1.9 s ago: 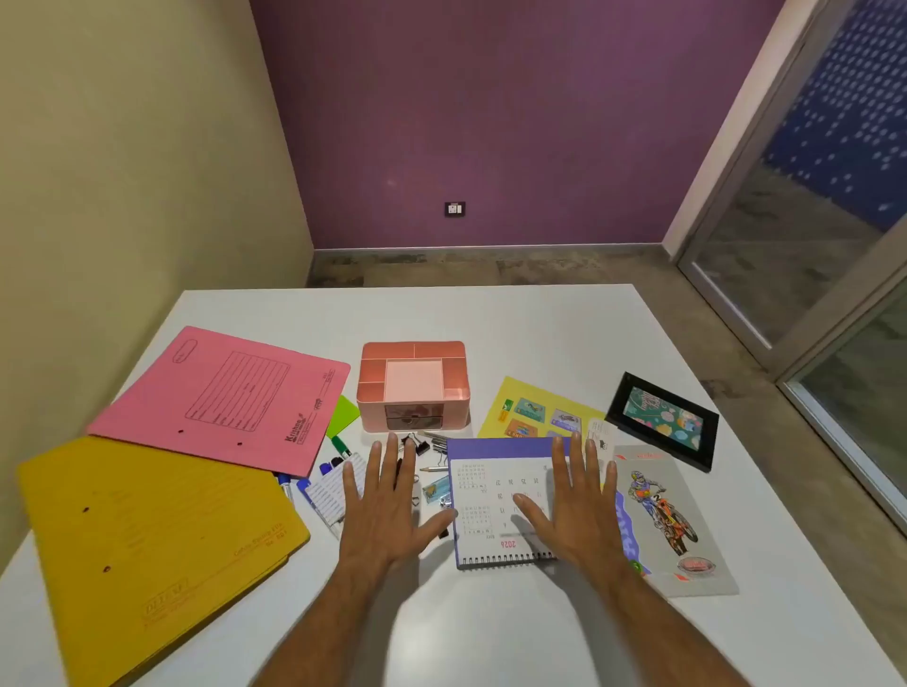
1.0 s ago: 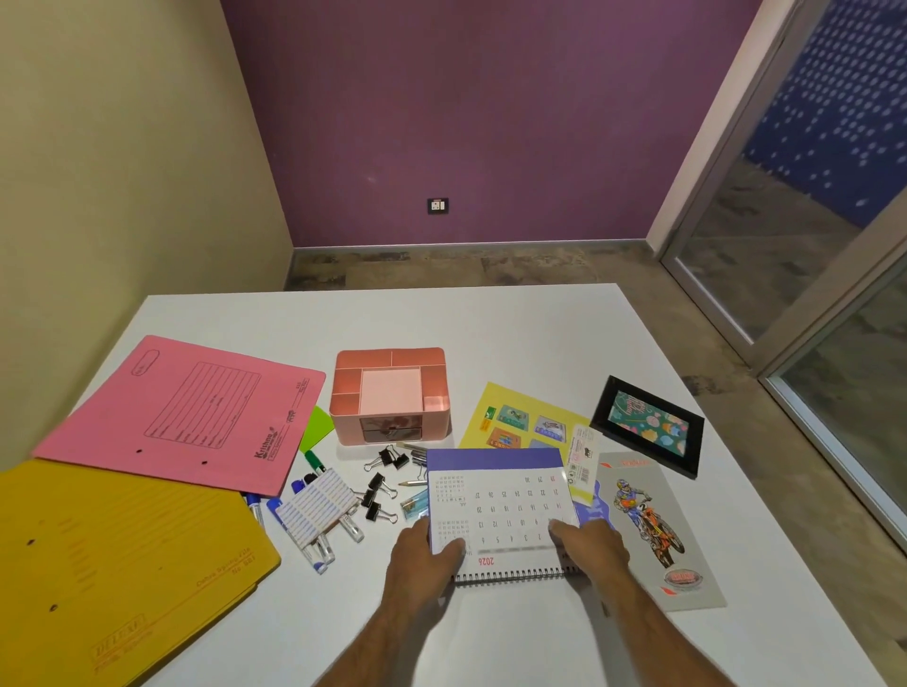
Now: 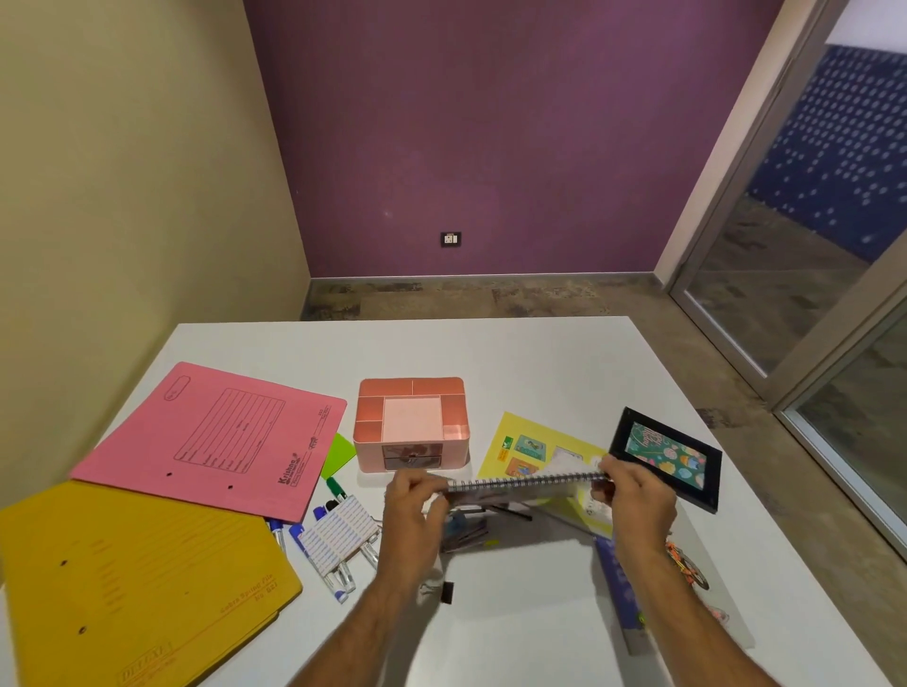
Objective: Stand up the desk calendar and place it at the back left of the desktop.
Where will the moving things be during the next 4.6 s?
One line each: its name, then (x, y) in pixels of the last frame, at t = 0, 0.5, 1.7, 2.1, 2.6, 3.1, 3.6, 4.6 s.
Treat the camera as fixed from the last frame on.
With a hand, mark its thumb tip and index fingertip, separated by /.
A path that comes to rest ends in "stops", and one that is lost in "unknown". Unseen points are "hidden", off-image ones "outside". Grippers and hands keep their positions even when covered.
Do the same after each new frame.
spiral-bound desk calendar: (524, 489) (475, 492) (441, 477) (350, 454) (26, 248) outside (97, 250) outside
left hand: (447, 497)/(451, 482) (397, 465)/(408, 463) (372, 460)/(356, 451) (328, 461)/(328, 457) (203, 370)/(204, 368) (119, 302)/(113, 305) (127, 325)/(124, 327) (121, 356)/(110, 363)
right hand: (604, 458)/(600, 464) (548, 470)/(566, 457) (530, 466)/(522, 457) (484, 435)/(478, 424) (358, 339)/(355, 320) (254, 275)/(250, 261) (245, 297)/(242, 286) (260, 349)/(272, 342)

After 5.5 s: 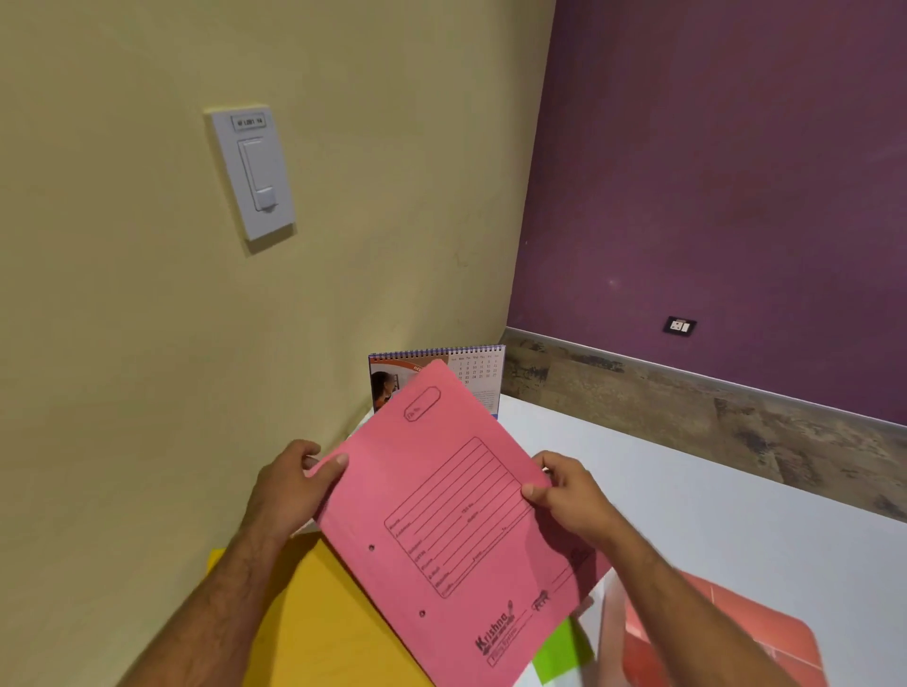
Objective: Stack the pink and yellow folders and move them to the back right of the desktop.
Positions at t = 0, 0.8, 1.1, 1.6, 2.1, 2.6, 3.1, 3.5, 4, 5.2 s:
pink folder: (458, 527) (513, 565) (523, 602) (503, 636) (493, 668) outside outside outside outside outside
yellow folder: (329, 630) outside outside (276, 682) outside outside outside outside outside outside
left hand: (343, 456)/(321, 452) outside outside (250, 621)/(254, 593) (337, 594)/(376, 596) (486, 660)/(488, 616) (783, 656)/(772, 612) outside outside/(883, 587) (845, 580)/(816, 580)
right hand: (523, 492)/(523, 485) (610, 592)/(615, 571) (627, 637)/(629, 608) (621, 676)/(620, 637) outside/(631, 657) outside outside outside outside outside

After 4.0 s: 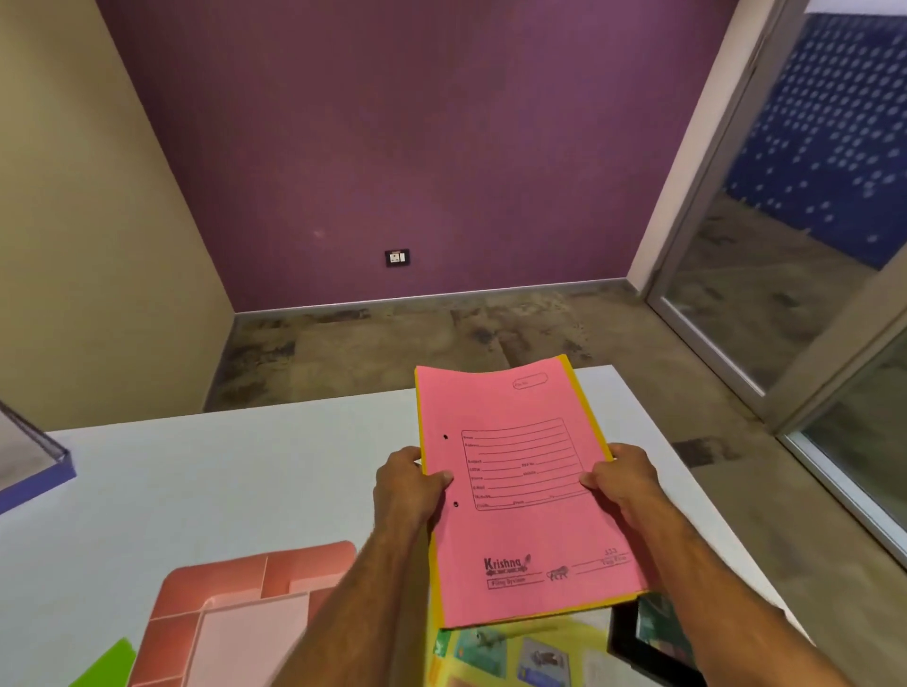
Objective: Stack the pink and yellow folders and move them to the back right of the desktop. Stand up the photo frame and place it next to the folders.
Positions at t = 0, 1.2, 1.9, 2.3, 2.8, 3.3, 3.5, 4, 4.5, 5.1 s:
pink folder: (522, 484) (493, 472) stops
yellow folder: (588, 418) (552, 419) (575, 458) stops
black photo frame: (655, 637) (655, 637) (655, 637) (710, 639) (706, 624) (664, 606) (640, 607) (591, 591) (581, 600) (647, 495)
left hand: (451, 470)/(433, 458) (432, 459)/(416, 470) (562, 514)/(539, 496) (663, 620)/(620, 581) (664, 616)/(612, 560) (583, 601)/(525, 523) (584, 596)/(555, 523) (542, 565)/(537, 545) (546, 574)/(539, 554) (547, 551)/(529, 507)
right hand: (587, 480)/(588, 466) (548, 463)/(566, 465) (671, 494)/(698, 496) (751, 600)/(775, 645) (744, 605)/(767, 614) (694, 555)/(710, 534) (653, 564)/(665, 534) (642, 543)/(671, 508) (598, 610)/(586, 563) (655, 506)/(653, 479)

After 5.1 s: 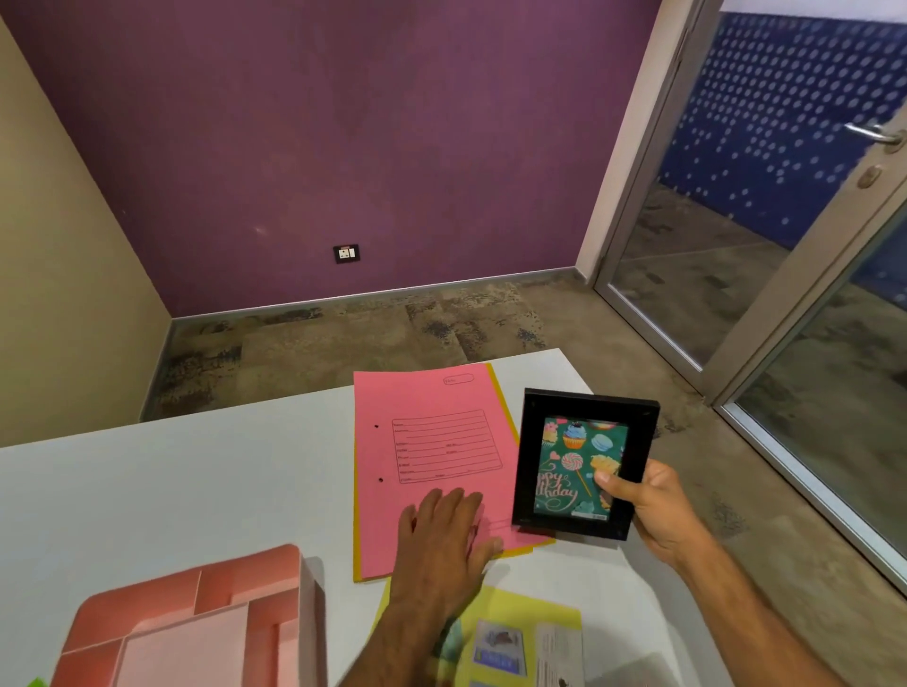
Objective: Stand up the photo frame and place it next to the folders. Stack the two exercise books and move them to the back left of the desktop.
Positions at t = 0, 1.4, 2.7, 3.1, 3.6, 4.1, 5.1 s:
black photo frame: (582, 466) (567, 365) (568, 374) stops
yellow exercise book: (503, 640) (503, 640) (477, 657) (500, 641) (424, 543) (410, 583) (395, 615)
grey exercise book with motorbike cover: outside outside outside outside outside outside (568, 598)
left hand: (496, 532)/(479, 491) (512, 538)/(482, 494) outside/(393, 657) (482, 685)/outside outside/(449, 686) outside outside
right hand: (594, 476)/(593, 453) (581, 378)/(586, 368) (513, 680)/(544, 640) (564, 670)/(591, 667) outside outside outside/(618, 684)

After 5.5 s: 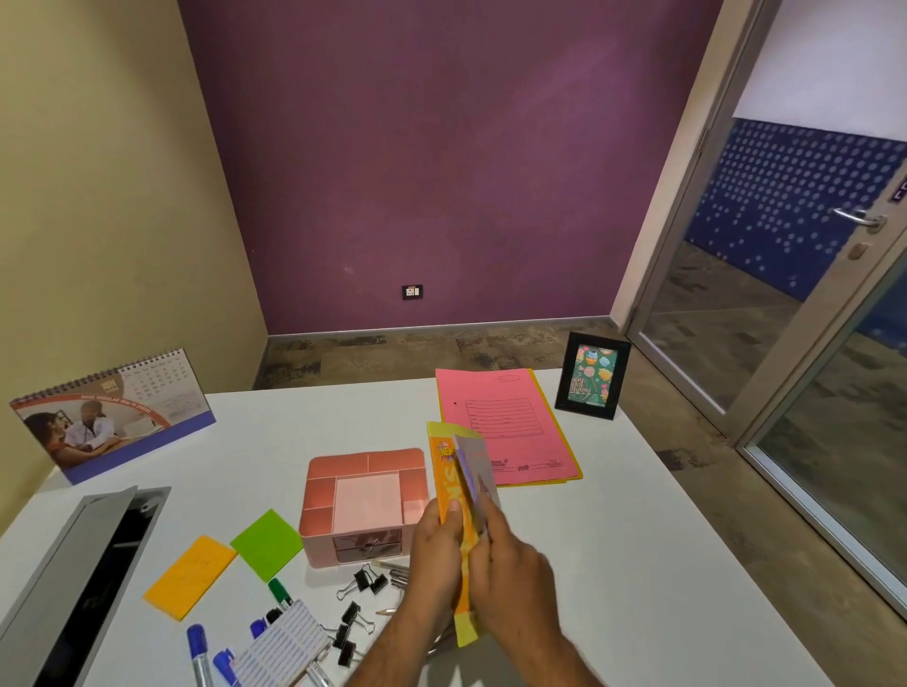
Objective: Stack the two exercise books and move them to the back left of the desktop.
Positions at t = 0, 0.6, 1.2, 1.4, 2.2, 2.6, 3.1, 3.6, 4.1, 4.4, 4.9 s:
yellow exercise book: (453, 510) (499, 445) (534, 578) (530, 592) (533, 601) hidden hidden hidden hidden hidden hidden
grey exercise book with motorbike cover: (476, 482) (506, 561) (526, 638) (523, 644) (525, 641) (421, 479) (268, 391) (260, 418) (265, 433) stops
left hand: (456, 500)/(472, 497) (469, 531)/(468, 508) (478, 642)/(472, 606) (476, 660)/(471, 628) (447, 672)/(448, 639) (364, 529)/(364, 507) (209, 414)/(216, 406) (219, 428)/(212, 428) (226, 448)/(218, 454) (231, 447)/(215, 457) (253, 431)/(233, 419)
right hand: (479, 532)/(480, 486) (519, 558)/(540, 515) (548, 662)/(553, 624) (541, 663)/(553, 635) (546, 665)/(538, 645) (460, 549)/(458, 526) (301, 434)/(317, 426) (281, 440)/(299, 432) (292, 453)/(302, 445) (283, 448)/(307, 436) (290, 415)/(317, 401)

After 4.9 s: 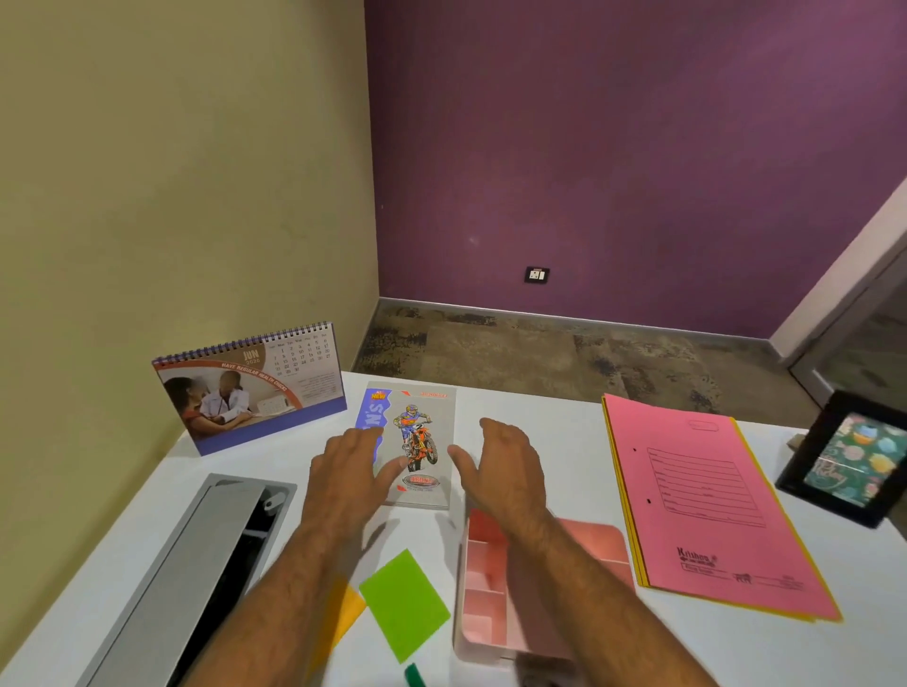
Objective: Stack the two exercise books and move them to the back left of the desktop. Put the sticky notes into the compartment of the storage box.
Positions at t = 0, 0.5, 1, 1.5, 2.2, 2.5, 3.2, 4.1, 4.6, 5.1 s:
sticky note pad with printed white backing: outside outside outside outside outside outside (647, 574) (664, 606) (677, 631) (677, 631)
green sticky note pad: (404, 603) (404, 603) (404, 603) (404, 603) (404, 603) (404, 603) (404, 603) (406, 595) (408, 568) (488, 527)
left hand: (407, 455)/(381, 428) (468, 579)/(425, 507) outside/(430, 685) outside outside outside (424, 653)/(408, 614) (407, 617)/(369, 552) (379, 561)/(386, 546) (446, 543)/(435, 527)
right hand: (457, 446)/(486, 427) (521, 567)/(555, 494) outside/(627, 676) outside outside outside (653, 550)/(639, 529) (614, 557)/(599, 527) (567, 564)/(559, 531) (523, 552)/(515, 538)

